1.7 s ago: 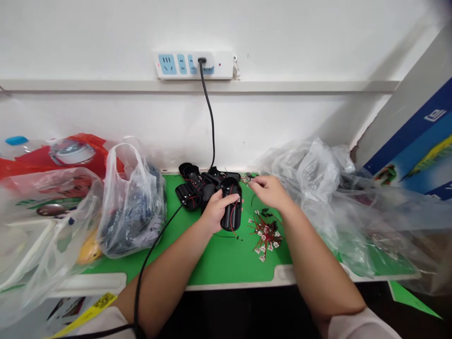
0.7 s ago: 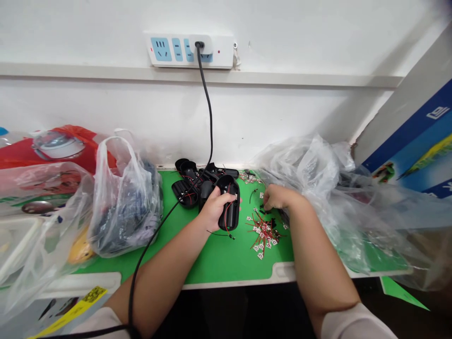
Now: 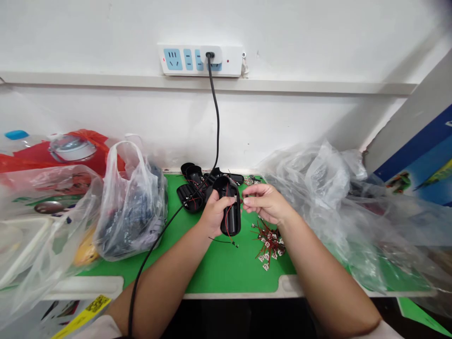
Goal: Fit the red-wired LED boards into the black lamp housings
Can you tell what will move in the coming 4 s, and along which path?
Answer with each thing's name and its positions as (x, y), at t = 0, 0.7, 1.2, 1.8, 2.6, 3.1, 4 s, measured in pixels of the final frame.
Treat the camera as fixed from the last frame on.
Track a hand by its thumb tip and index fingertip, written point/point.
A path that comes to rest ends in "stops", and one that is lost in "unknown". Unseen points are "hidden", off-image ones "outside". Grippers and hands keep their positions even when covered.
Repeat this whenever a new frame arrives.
black lamp housing: (230, 207) (228, 204) (230, 206) (229, 204) (223, 201) (223, 202) (239, 200)
small black switch piece: (242, 199) (237, 192) (239, 196) (237, 196) (233, 195) (233, 196) hidden
left hand: (237, 199)/(229, 194) (235, 195)/(226, 190) (236, 197)/(228, 189) (236, 197)/(228, 187) (230, 195)/(222, 185) (230, 198)/(222, 191) (252, 216)/(247, 190)
right hand: (245, 202)/(244, 193) (244, 194)/(242, 189) (243, 195)/(242, 193) (239, 196)/(239, 195) (234, 202)/(228, 202) (235, 205)/(228, 209) (242, 195)/(238, 180)

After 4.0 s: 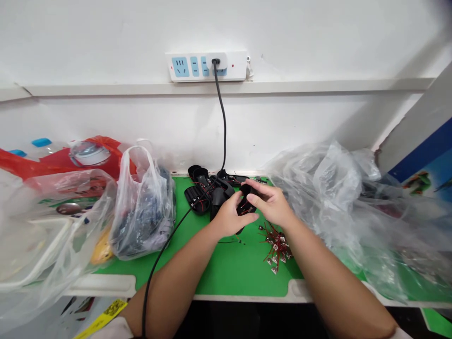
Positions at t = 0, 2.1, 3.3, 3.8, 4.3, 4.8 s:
black lamp housing: (218, 201) (271, 224) (238, 207) (240, 208) (234, 197) (232, 196)
left hand: (259, 217)/(253, 192) outside (247, 200)/(244, 192) (249, 204)/(241, 190) (240, 195)/(228, 182) (237, 194)/(225, 181)
right hand: (249, 196)/(245, 181) (285, 233)/(265, 228) (233, 193)/(229, 188) (252, 179)/(260, 167) (268, 176)/(266, 183) (258, 189)/(260, 190)

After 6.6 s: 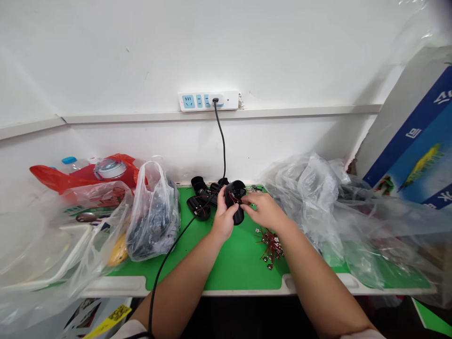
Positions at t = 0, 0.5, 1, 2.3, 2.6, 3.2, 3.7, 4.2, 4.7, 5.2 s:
black lamp housing: (235, 202) (236, 203) (235, 201) (234, 200) (234, 201) (233, 201) (236, 206) (241, 213) (241, 213) (236, 211)
small black switch piece: hidden hidden hidden hidden hidden hidden hidden hidden (266, 205) (245, 200)
left hand: (238, 204)/(227, 186) (239, 205)/(229, 187) (237, 203)/(226, 187) (235, 202)/(224, 186) (235, 202)/(225, 186) (233, 200)/(225, 187) (243, 201)/(238, 197) (251, 209)/(245, 203) (247, 208)/(243, 202) (241, 205)/(233, 199)
right hand: (244, 206)/(240, 204) (244, 205)/(238, 203) (246, 209)/(243, 210) (242, 200)/(237, 203) (241, 200)/(237, 206) (240, 203)/(233, 199) (257, 187)/(244, 200) (276, 224)/(276, 223) (266, 211)/(267, 213) (247, 205)/(245, 199)

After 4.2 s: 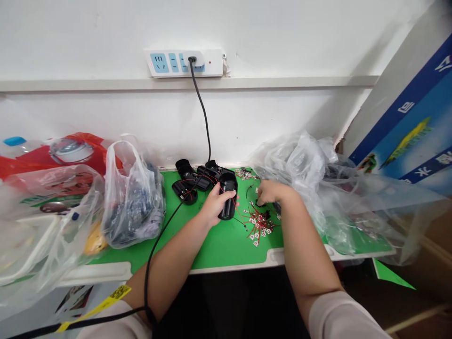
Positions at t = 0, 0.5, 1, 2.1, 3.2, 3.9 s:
black lamp housing: (227, 196) (226, 196) (221, 195) (220, 193) (215, 191) (210, 191)
small black switch piece: hidden (253, 187) (230, 183) (228, 185) (223, 185) (220, 184)
left hand: (237, 192)/(231, 186) (233, 191)/(229, 185) (226, 188)/(218, 182) (226, 187)/(216, 174) (222, 186)/(211, 172) (217, 186)/(207, 173)
right hand: (262, 205)/(262, 204) (253, 193)/(253, 195) (233, 188)/(230, 182) (229, 189)/(229, 185) (223, 186)/(223, 191) (221, 191)/(216, 199)

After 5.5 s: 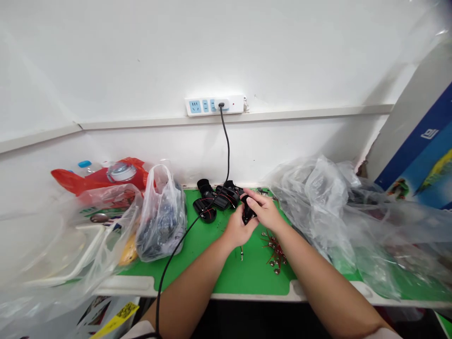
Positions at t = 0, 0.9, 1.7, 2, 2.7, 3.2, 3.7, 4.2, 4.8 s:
black lamp housing: (222, 199) hidden (226, 185) (251, 200) (253, 211) (253, 214) (254, 212) (234, 202) (234, 203)
right hand: (248, 199)/(242, 190) (220, 214)/(213, 196) (225, 204)/(236, 183) (249, 217)/(259, 202) (255, 227)/(260, 218) (251, 210)/(250, 215) (263, 199)/(260, 206) (249, 227)/(251, 230) (247, 227)/(250, 232)

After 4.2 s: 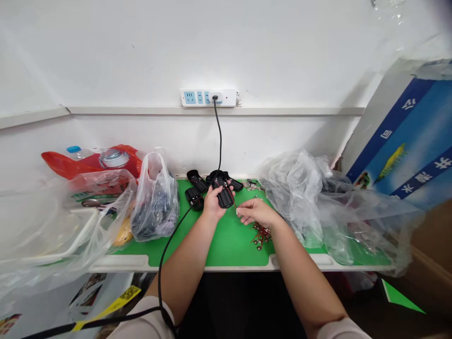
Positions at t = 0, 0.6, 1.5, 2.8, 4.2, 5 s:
black lamp housing: (223, 190) (223, 191) (220, 189) (228, 197) (237, 200) (242, 204)
small black switch piece: hidden hidden hidden hidden (259, 196) (251, 199)
left hand: (224, 187)/(221, 182) (224, 187)/(221, 181) (222, 186)/(217, 178) (230, 186)/(226, 187) (242, 194)/(237, 190) (249, 199)/(243, 189)
right hand: (236, 211)/(238, 215) (234, 211)/(237, 216) (235, 205)/(242, 215) (248, 194)/(248, 209) (258, 199)/(259, 202) (254, 203)/(253, 200)

